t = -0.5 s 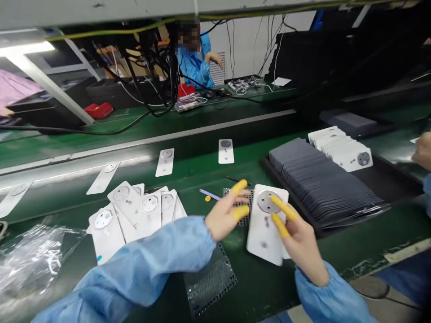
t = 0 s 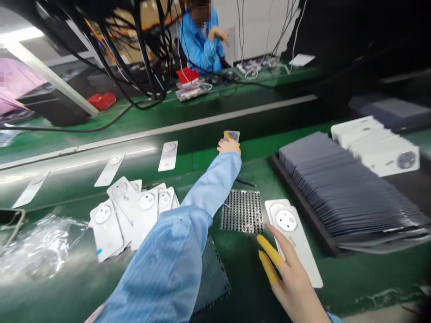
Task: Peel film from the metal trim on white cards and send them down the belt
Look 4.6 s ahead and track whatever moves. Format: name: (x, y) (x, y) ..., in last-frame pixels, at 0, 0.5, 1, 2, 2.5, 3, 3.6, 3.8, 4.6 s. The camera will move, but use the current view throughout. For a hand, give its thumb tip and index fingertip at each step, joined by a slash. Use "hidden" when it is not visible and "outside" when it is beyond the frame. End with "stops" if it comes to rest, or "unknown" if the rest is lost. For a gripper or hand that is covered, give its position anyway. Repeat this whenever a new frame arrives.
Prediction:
white card with round metal trim: (231, 141) (206, 190) outside (159, 299) (132, 317) (147, 305) (163, 314) (165, 310) (174, 316)
clear film sheet with black dots: (210, 276) (205, 278) (221, 281) (198, 271) (160, 276) (160, 276) (160, 276) (160, 276) (174, 293)
right hand: (268, 260)/(258, 245) (224, 271)/(218, 266) (216, 262)/(217, 245) (182, 275)/(177, 275) (178, 297)/(159, 283) (179, 307)/(151, 291) (186, 309)/(162, 286) (191, 293)/(183, 263) (206, 262)/(193, 261)

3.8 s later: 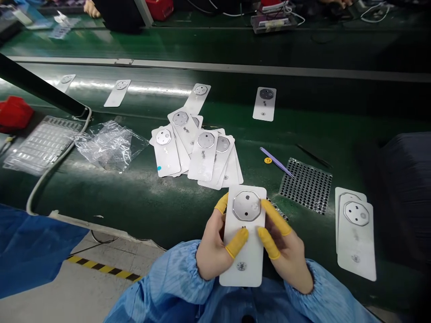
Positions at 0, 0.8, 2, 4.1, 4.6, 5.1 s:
white card with round metal trim: (244, 236) (229, 239) (206, 225) (362, 231) stops
white card with round metal trim: (265, 103) (265, 103) (265, 103) hidden hidden (229, 243)
clear film sheet with black dots: (275, 214) (274, 229) (251, 227) hidden hidden (262, 251)
left hand: (251, 227)/(239, 195) (259, 225)/(255, 222) (214, 211)/(212, 189) unknown
right hand: (259, 232)/(261, 206) (280, 215)/(264, 209) (252, 213)/(248, 208) outside unknown

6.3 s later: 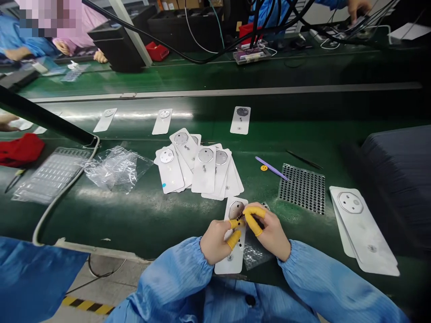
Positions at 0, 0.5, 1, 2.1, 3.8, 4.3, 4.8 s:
white card with round metal trim: (232, 237) (231, 241) (239, 243) (247, 233) hidden hidden (273, 241)
clear film sheet with black dots: (256, 244) (260, 212) stops
left hand: (238, 232)/(243, 228) (234, 243)/(219, 206) (242, 247)/(231, 210) (246, 233)/(224, 197) unknown
right hand: (247, 217)/(243, 216) (251, 231)/(244, 224) (257, 255)/(242, 241) (261, 249)/(253, 219) unknown

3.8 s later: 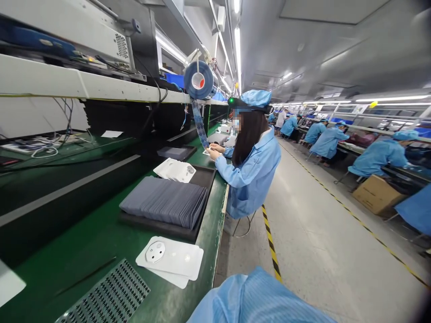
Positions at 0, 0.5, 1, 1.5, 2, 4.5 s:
white card with round metal trim: hidden hidden outside outside outside (178, 252)

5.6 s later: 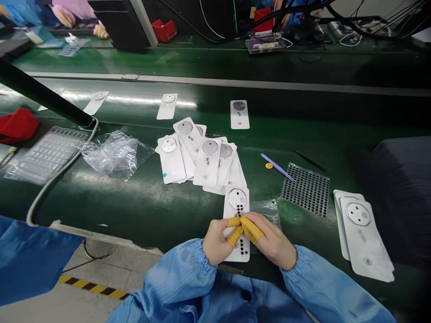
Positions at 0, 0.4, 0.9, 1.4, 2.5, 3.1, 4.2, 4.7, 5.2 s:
white card with round metal trim: (236, 223) (208, 220) (238, 220) (237, 206) (246, 218) (242, 217) (216, 210) (216, 223) (240, 237)
clear film sheet with black dots: (260, 224) (253, 226) (266, 211) (266, 211) (266, 211) (266, 211) (266, 211) (263, 214) (257, 206)
left hand: (245, 229)/(250, 222) (216, 227)/(217, 208) (248, 249)/(232, 211) (254, 248)/(245, 211) (252, 220)/(245, 201) (250, 219)/(247, 214) (216, 201)/(209, 192) (224, 214)/(226, 204) (247, 226)/(249, 223)
right hand: (252, 231)/(242, 219) (251, 219)/(245, 213) (264, 235)/(257, 223) (260, 239)/(254, 220) (257, 239)/(251, 215) (261, 234)/(264, 219) (259, 229)/(259, 209) (275, 226)/(269, 212) (257, 224)/(248, 213)

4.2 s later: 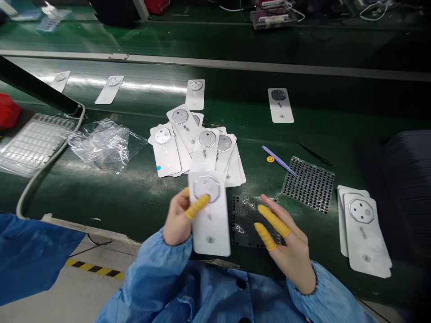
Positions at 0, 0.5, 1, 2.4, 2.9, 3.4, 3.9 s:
white card with round metal trim: (209, 214) (212, 224) (236, 243) (238, 250) (244, 246) (249, 249) (252, 237)
clear film sheet with black dots: (251, 222) (263, 213) (256, 205) (251, 196) stops
left hand: (212, 198)/(205, 188) (220, 211)/(224, 200) (244, 223)/(247, 219) (247, 246)/(250, 231) (249, 245)/(254, 236) (253, 250)/(260, 236) (251, 226)/(255, 229)
right hand: (258, 227)/(259, 207) (274, 224)/(268, 210) (256, 222)/(247, 211) (263, 249)/(249, 230) (266, 246)/(248, 226) (258, 244)/(246, 225) (265, 228)/(266, 214)

